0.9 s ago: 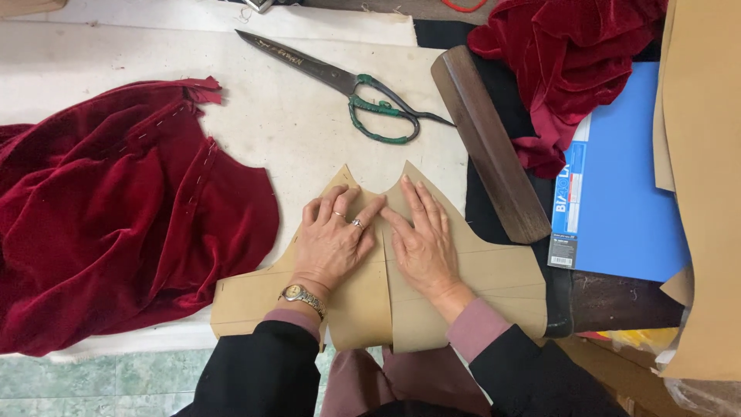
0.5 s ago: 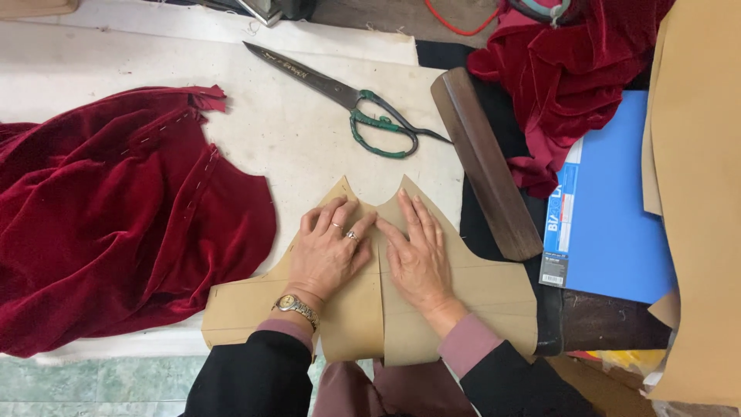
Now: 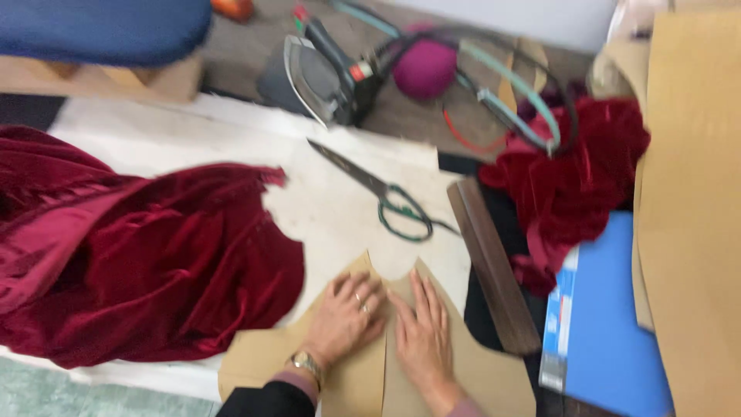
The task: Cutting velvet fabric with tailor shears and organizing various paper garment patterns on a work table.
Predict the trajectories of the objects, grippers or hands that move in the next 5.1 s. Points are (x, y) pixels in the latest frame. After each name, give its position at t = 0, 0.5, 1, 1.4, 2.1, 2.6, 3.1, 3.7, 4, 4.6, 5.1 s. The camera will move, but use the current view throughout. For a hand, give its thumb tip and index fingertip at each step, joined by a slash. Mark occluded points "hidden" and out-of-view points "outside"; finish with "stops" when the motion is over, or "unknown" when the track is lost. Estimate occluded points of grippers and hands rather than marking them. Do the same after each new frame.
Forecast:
long dark wooden block: (493, 265) (493, 265) (493, 265) (493, 265) (493, 265) (493, 265) (487, 253) (485, 376) (503, 322) (515, 299) (515, 299)
left hand: (385, 316)/(383, 291) (388, 334)/(393, 310) (383, 334)/(389, 310) (388, 332)/(393, 310) (393, 348)/(390, 311) (394, 361)/(389, 311) (393, 358)/(389, 310) (386, 336)/(391, 312) (390, 341)/(390, 313) (392, 352)/(393, 309) (392, 353)/(391, 308)
right hand: (401, 319)/(389, 294) (402, 310)/(392, 291) (399, 316)/(390, 294) (417, 346)/(426, 314) (447, 353)/(461, 327) (449, 336)/(460, 321) (476, 282)/(507, 265) (508, 395)/(492, 354) (512, 356)/(524, 319) (532, 387)/(545, 385) (528, 392)/(530, 399)

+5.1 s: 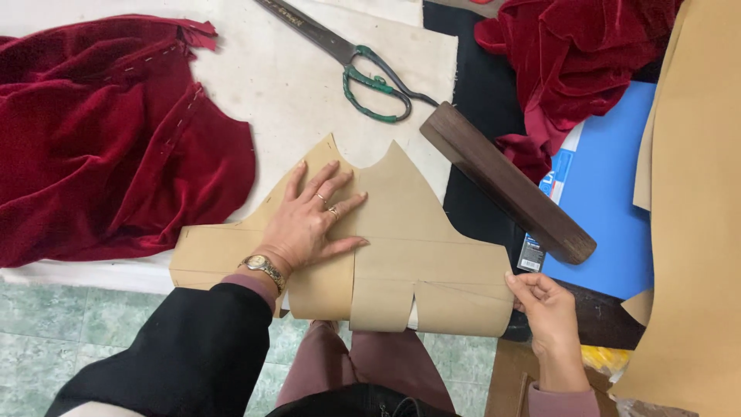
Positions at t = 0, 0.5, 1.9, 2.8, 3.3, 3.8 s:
long dark wooden block: (508, 183) (508, 183) (414, 248) (382, 239) (387, 245) hidden
left hand: (366, 243)/(363, 196) (365, 243)/(363, 195) (347, 218)/(363, 203) (343, 215)/(359, 202) (285, 238)/(296, 209) outside
right hand: (509, 277)/(511, 283) (522, 266)/(528, 272) (422, 265)/(407, 230) (350, 276)/(346, 215) (355, 279)/(348, 222) (224, 183)/(225, 165)

